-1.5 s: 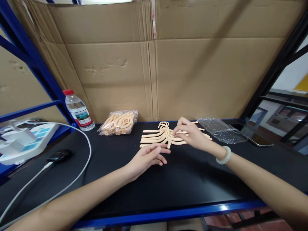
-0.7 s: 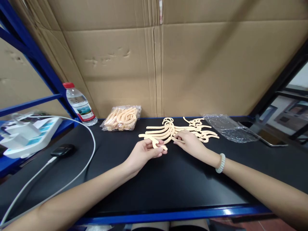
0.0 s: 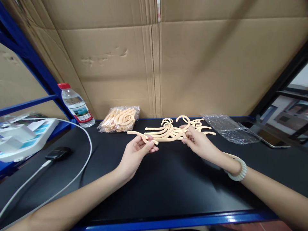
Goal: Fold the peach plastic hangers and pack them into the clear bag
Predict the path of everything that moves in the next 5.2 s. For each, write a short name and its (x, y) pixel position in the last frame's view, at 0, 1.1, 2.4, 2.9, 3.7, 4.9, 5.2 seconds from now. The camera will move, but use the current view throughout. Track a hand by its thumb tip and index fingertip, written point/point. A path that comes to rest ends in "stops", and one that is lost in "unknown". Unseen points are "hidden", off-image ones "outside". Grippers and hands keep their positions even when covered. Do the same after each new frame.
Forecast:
peach plastic hanger: (185, 133) (194, 136) (190, 141) (191, 138) (192, 140) (193, 142) (194, 142)
peach hanger end piece: (143, 137) (141, 136) (136, 141) (133, 143) (132, 138) (139, 137) (138, 137)
left hand: (157, 143)/(153, 140) (152, 143)/(145, 143) (152, 146)/(144, 149) (152, 144)/(144, 149) (148, 144)/(137, 149) (150, 144)/(149, 145) (150, 142)/(146, 147)
right hand: (184, 138)/(182, 135) (189, 138)/(189, 145) (186, 141)/(188, 151) (188, 139)/(191, 150) (188, 140)/(187, 147) (189, 144)/(186, 148) (189, 144)/(186, 148)

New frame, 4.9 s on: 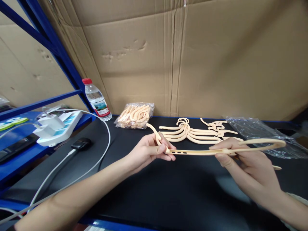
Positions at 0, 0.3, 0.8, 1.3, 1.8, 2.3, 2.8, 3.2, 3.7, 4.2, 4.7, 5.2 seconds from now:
peach plastic hanger: (225, 151) (226, 152) (225, 151) (222, 151) (214, 142) (214, 136) (197, 156) (192, 158) (193, 158) (197, 157) stops
peach hanger end piece: (158, 137) (157, 137) (156, 139) (152, 141) (154, 143) (159, 137) (146, 154) (142, 158) (143, 158) (148, 158) stops
left hand: (170, 147)/(167, 147) (170, 145)/(165, 149) (172, 150)/(164, 150) (173, 148)/(164, 151) (176, 151)/(168, 150) (161, 136)/(155, 132) (146, 152)/(144, 151) (144, 154)/(142, 154) (157, 145)/(156, 144) (145, 156)/(142, 155) (143, 158)/(137, 158) (140, 156)/(136, 156)
right hand: (217, 152)/(213, 157) (218, 152)/(213, 156) (217, 152)/(213, 157) (215, 151)/(212, 156) (209, 141)/(217, 153) (204, 138)/(208, 132) (193, 156)/(192, 135) (193, 155)/(194, 148) (239, 139)/(234, 135) (257, 162)/(258, 162) (275, 175)/(274, 173) (269, 170)/(269, 169)

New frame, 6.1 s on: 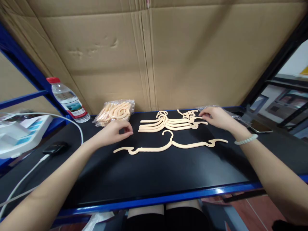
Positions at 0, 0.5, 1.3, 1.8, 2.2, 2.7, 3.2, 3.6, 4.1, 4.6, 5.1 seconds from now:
peach plastic hanger: (164, 126) (164, 126) (164, 126) (164, 126) (164, 126) (165, 125) (177, 111) (180, 116) (183, 118) (184, 121) (184, 121)
peach hanger end piece: hidden (188, 114) (184, 104) (145, 125) (130, 124) (125, 122) (125, 120) (127, 120) (135, 125) (136, 126) (136, 128)
left hand: (133, 133)/(132, 135) (136, 134)/(136, 137) (142, 136)/(142, 138) (153, 135)/(154, 128) (142, 126)/(142, 129) (139, 126)/(137, 126) (139, 124)/(137, 125) (140, 125)/(140, 126) (145, 131)/(143, 133) (144, 134)/(142, 135) (143, 135)/(143, 137)
right hand: (204, 116)/(200, 118) (187, 114)/(183, 113) (184, 97)/(184, 97) (159, 125)/(158, 126) (165, 120)/(164, 120) (172, 128)/(176, 131) (180, 114)/(184, 117) (183, 118)/(181, 114) (183, 117)/(182, 121) (183, 120)/(182, 124) (181, 122)/(181, 127)

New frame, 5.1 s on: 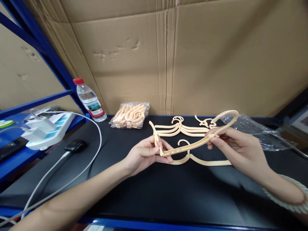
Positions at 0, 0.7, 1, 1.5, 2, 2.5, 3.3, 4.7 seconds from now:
peach plastic hanger: (211, 135) (210, 142) (208, 145) (207, 142) (213, 138) (212, 137) (196, 124) (190, 151)
peach hanger end piece: (156, 138) (150, 138) (148, 137) (146, 136) (146, 136) (144, 140) (138, 129) (142, 144)
left hand: (164, 148)/(163, 149) (164, 146)/(157, 150) (163, 144)/(155, 147) (163, 144)/(155, 147) (164, 144)/(158, 145) (165, 146)/(161, 148) (155, 132)/(151, 131) (141, 143)/(137, 144)
right hand: (210, 138)/(209, 142) (211, 144)/(209, 147) (208, 145)/(205, 146) (208, 145)/(207, 147) (212, 141)/(210, 141) (213, 140)/(211, 141) (203, 139)/(202, 135) (210, 157)/(206, 160)

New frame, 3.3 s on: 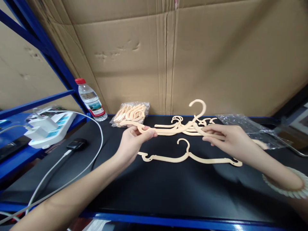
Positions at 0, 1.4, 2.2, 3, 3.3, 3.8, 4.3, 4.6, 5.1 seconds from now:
peach plastic hanger: (194, 123) (188, 149) stops
peach hanger end piece: (139, 127) (144, 144) (147, 154) (148, 151) (148, 149) (149, 150) (149, 151) (149, 149) (145, 148)
left hand: (155, 131)/(151, 130) (141, 142)/(138, 143) (152, 164)/(153, 156) (149, 158)/(152, 152) (149, 156)/(152, 150) (148, 144)/(150, 145) (151, 142)/(152, 145) (147, 140)/(149, 143) (141, 146)/(142, 144)
right hand: (202, 137)/(200, 134) (208, 155)/(205, 158) (235, 164)/(223, 156) (241, 160)/(226, 154) (239, 158)/(223, 152) (231, 148)/(226, 149) (227, 141)/(224, 145) (231, 143)/(224, 144) (238, 148)/(232, 149)

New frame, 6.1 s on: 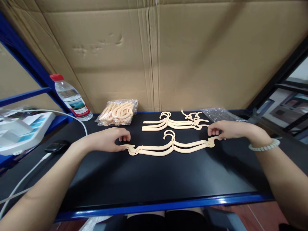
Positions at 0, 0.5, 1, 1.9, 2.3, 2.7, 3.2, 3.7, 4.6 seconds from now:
peach plastic hanger: (167, 124) (167, 124) (167, 124) (167, 124) (167, 124) (167, 124) (167, 124) (167, 125) (186, 122)
peach hanger end piece: hidden hidden (189, 116) (189, 116) (188, 115) (186, 106) (141, 125) (135, 124) (131, 125)
left hand: (126, 147)/(128, 144) (138, 135)/(140, 131) (142, 139)/(145, 137) (140, 139)/(145, 138) (140, 139)/(145, 139) (148, 137)/(151, 132) (148, 133)/(146, 130) (144, 130)/(142, 128) (146, 130)/(143, 130)
right hand: (221, 138)/(212, 138) (207, 120)/(205, 122) (205, 127)/(203, 128) (201, 116)/(196, 117) (198, 117)/(194, 117) (188, 102)/(189, 105) (160, 114)/(152, 112) (177, 129)/(179, 132) (186, 124)/(183, 127)

